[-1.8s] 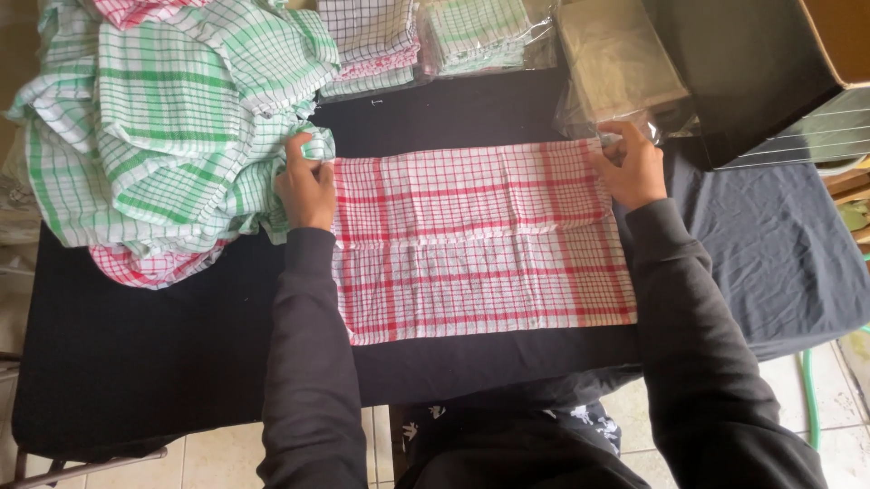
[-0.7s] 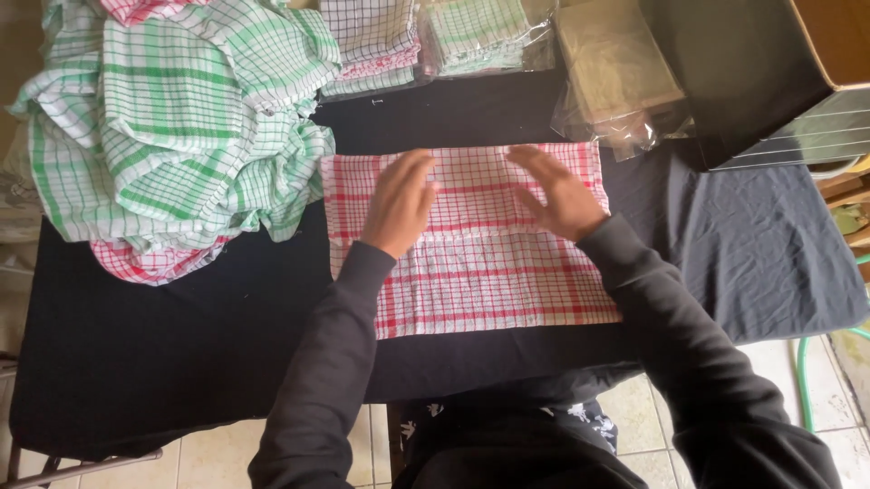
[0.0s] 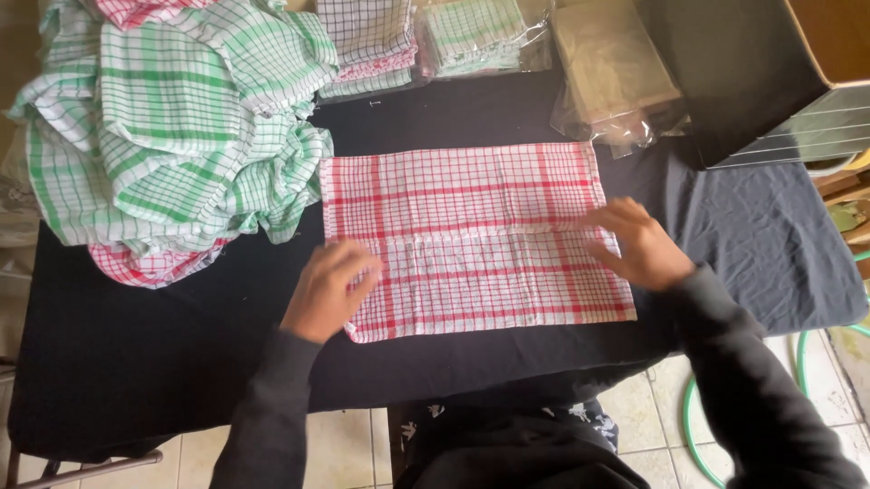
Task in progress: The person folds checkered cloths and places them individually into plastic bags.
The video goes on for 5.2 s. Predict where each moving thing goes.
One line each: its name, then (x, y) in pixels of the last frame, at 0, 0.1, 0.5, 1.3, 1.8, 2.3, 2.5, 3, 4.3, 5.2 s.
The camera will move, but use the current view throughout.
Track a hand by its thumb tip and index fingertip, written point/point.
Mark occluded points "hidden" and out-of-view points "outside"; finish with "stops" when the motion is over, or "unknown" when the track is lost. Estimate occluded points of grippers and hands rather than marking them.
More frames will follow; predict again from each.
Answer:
red and white checkered cloth: (476, 240) (476, 240) (469, 242) (467, 197) (466, 196) (466, 191) (466, 192) (465, 193) (466, 195) (499, 171)
left hand: (380, 277)/(382, 268) (380, 353)/(375, 319) (343, 336)/(336, 332) (331, 170)/(326, 169) (327, 169)/(326, 167) (326, 167)/(323, 167) (329, 167)/(321, 166) (479, 199)/(472, 181) (360, 180)/(343, 164) (503, 183)/(486, 136)
right hand: (584, 246)/(578, 224) (608, 307)/(596, 281) (621, 309)/(621, 302) (589, 156)/(594, 152) (587, 150)/(594, 145) (587, 149)/(594, 147) (584, 150)/(593, 148) (495, 193)/(490, 151) (414, 192)/(404, 158) (480, 146)/(472, 139)

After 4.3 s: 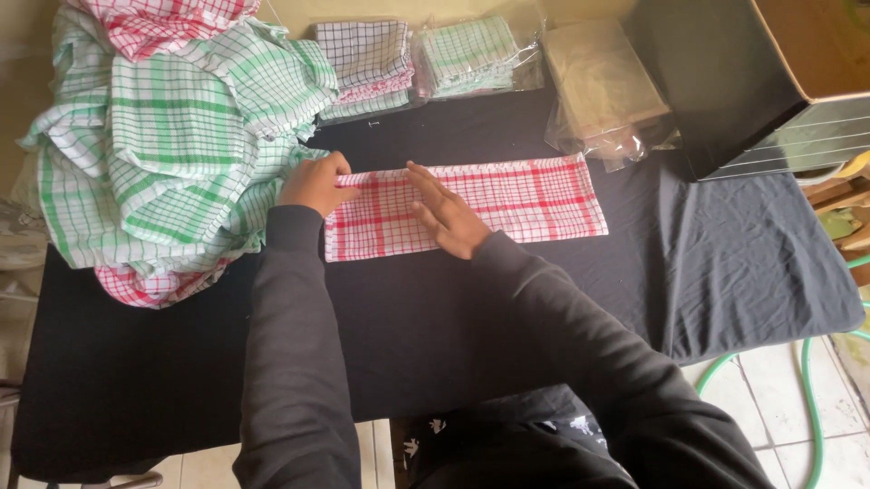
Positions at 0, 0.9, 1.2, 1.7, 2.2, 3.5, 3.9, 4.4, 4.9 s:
red and white checkered cloth: (465, 208) (496, 184) (506, 186) (526, 199) (513, 207) (508, 209) (508, 209) (511, 207) (521, 205)
left hand: (361, 195)/(344, 180) (501, 195)/(483, 151) (447, 221)/(453, 194) (468, 235)/(470, 203) (467, 256)/(459, 223) (501, 224)/(488, 183) (470, 194)/(449, 161) (464, 178)/(439, 141) (477, 187)/(456, 145)
right hand: (414, 206)/(404, 173) (477, 160)/(469, 153) (550, 155)/(550, 166) (574, 180)/(590, 181) (556, 194)/(576, 190) (533, 202)/(536, 164) (531, 190)/(531, 152) (500, 173)/(484, 151) (495, 179)/(491, 157)

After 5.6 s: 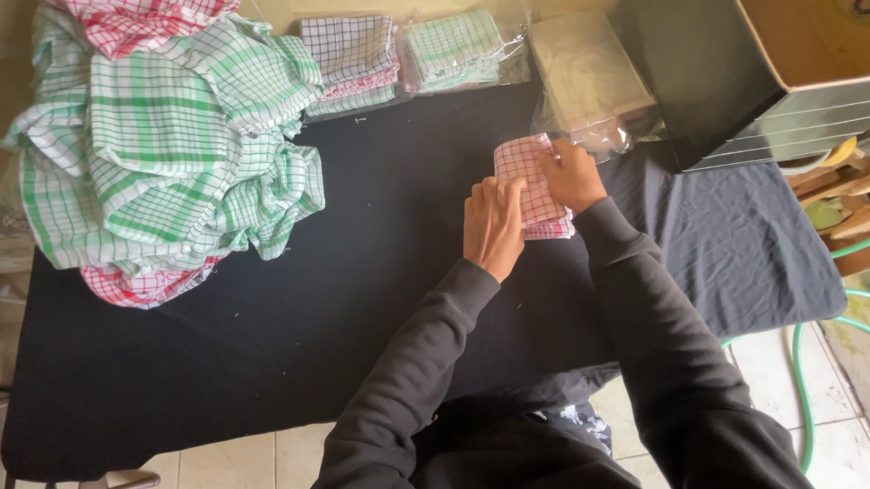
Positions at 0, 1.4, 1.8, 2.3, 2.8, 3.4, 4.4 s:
red and white checkered cloth: (533, 187) (514, 205) stops
left hand: (512, 224)/(520, 186) (487, 246)/(510, 226) (485, 246)/(508, 229) (518, 266)/(522, 241) (519, 275)/(533, 240) (498, 236)/(504, 216) (433, 198)/(429, 152)
right hand: (541, 157)/(546, 154) (535, 185)/(546, 194) (540, 177)/(549, 197) (493, 217)/(473, 188) (503, 189)/(484, 160) (591, 118)/(605, 89) (533, 136)/(511, 137)

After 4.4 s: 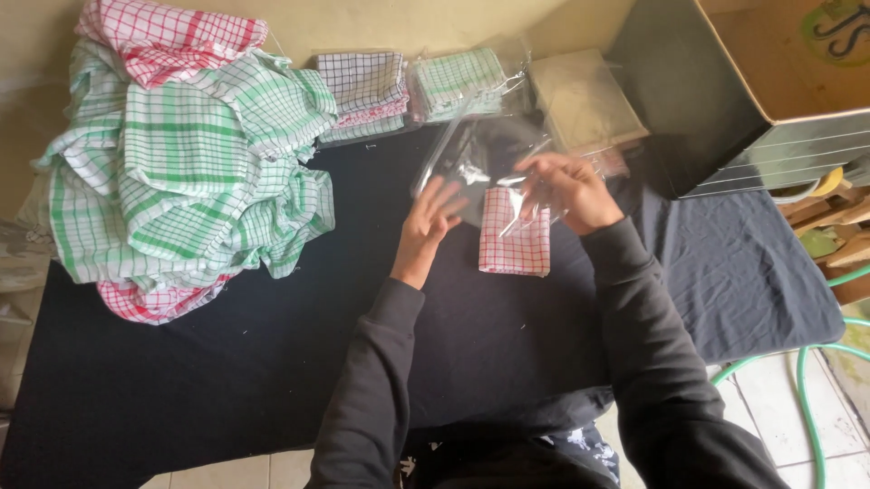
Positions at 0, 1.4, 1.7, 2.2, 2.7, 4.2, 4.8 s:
clear plastic bag: (483, 163) (450, 204) (439, 200) (442, 196) (412, 190) (437, 211) (434, 220)
left hand: (443, 219)/(439, 177) (448, 203)/(448, 205) (443, 208)/(428, 180) (403, 210)/(405, 204) (336, 207)/(353, 167) (372, 186)/(400, 168) (385, 196)/(409, 181)
right hand: (537, 163)/(516, 164) (471, 213)/(473, 213) (484, 207)/(481, 200) (481, 208)/(468, 203) (460, 235)/(428, 206) (459, 235)/(428, 216) (457, 238)/(430, 207)

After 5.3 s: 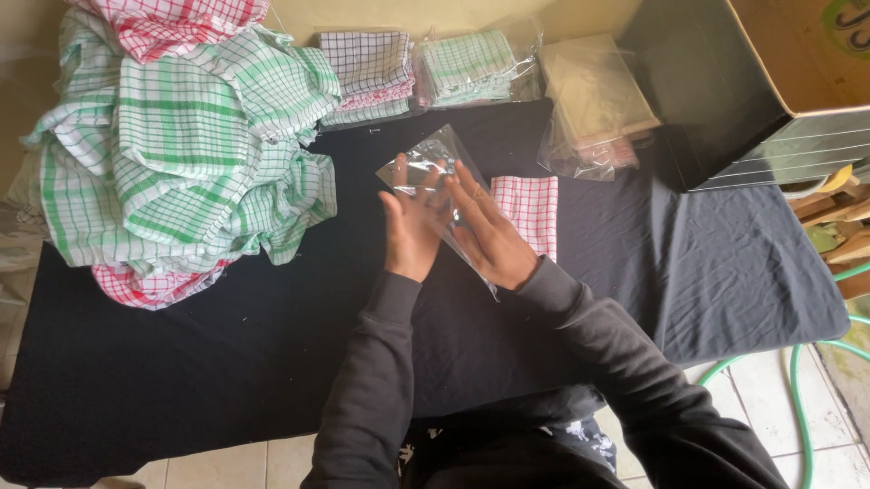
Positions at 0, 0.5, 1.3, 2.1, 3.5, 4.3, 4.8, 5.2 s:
red and white checkered cloth: (525, 219) (525, 219) (520, 220) (513, 212) (472, 249) (476, 246) (471, 234) (476, 222)
clear plastic bag: (442, 200) (405, 198) (387, 191) (376, 187) (425, 161) (427, 162) (429, 169) (433, 177)
left hand: (377, 191)/(399, 153) (365, 186)/(361, 157) (335, 184)/(314, 150) (331, 190)/(300, 155) (463, 213)/(445, 153) (459, 212)/(449, 158) (451, 209)/(433, 163) (446, 204)/(437, 163)
right hand: (457, 227)/(444, 179) (466, 238)/(432, 219) (522, 201)/(555, 203) (509, 186)/(509, 190) (462, 213)/(458, 222) (478, 192)/(466, 203) (476, 201)/(476, 198) (489, 201)/(506, 192)

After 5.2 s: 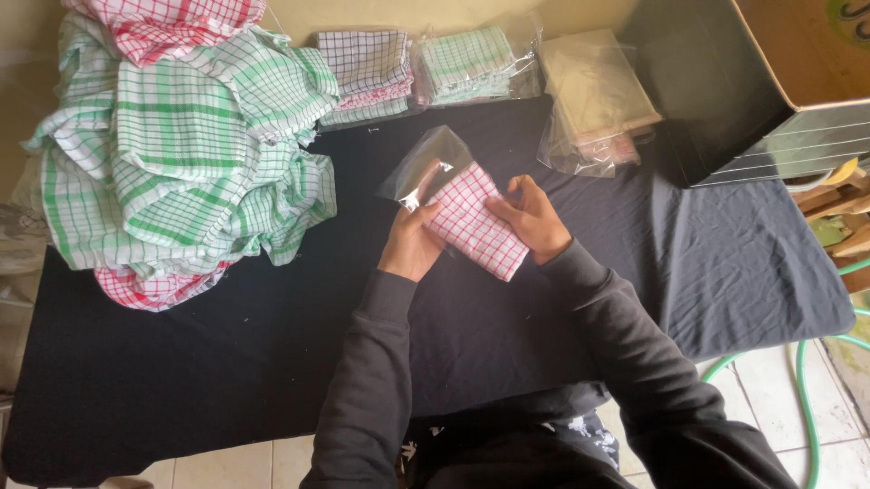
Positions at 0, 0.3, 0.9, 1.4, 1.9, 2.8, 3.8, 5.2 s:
red and white checkered cloth: (476, 221) (471, 219) (467, 220) (462, 220) (430, 197) (423, 210) (423, 213) (432, 220)
clear plastic bag: (432, 177) (432, 167) (447, 174) (443, 187) (409, 183) (396, 192) (404, 204) (417, 204)
left hand: (445, 204)/(436, 162) (425, 189)/(437, 148) (458, 203)/(449, 164) (450, 198)/(455, 188) (403, 182)/(414, 176) (382, 187)/(423, 172) (384, 190)/(425, 168) (406, 186)/(437, 169)
right hand: (489, 200)/(506, 190) (488, 189)/(501, 188) (492, 185)/(503, 200) (480, 198)/(501, 198) (449, 269)/(444, 209) (459, 236)/(430, 215) (460, 241)/(423, 216) (453, 246)/(434, 199)

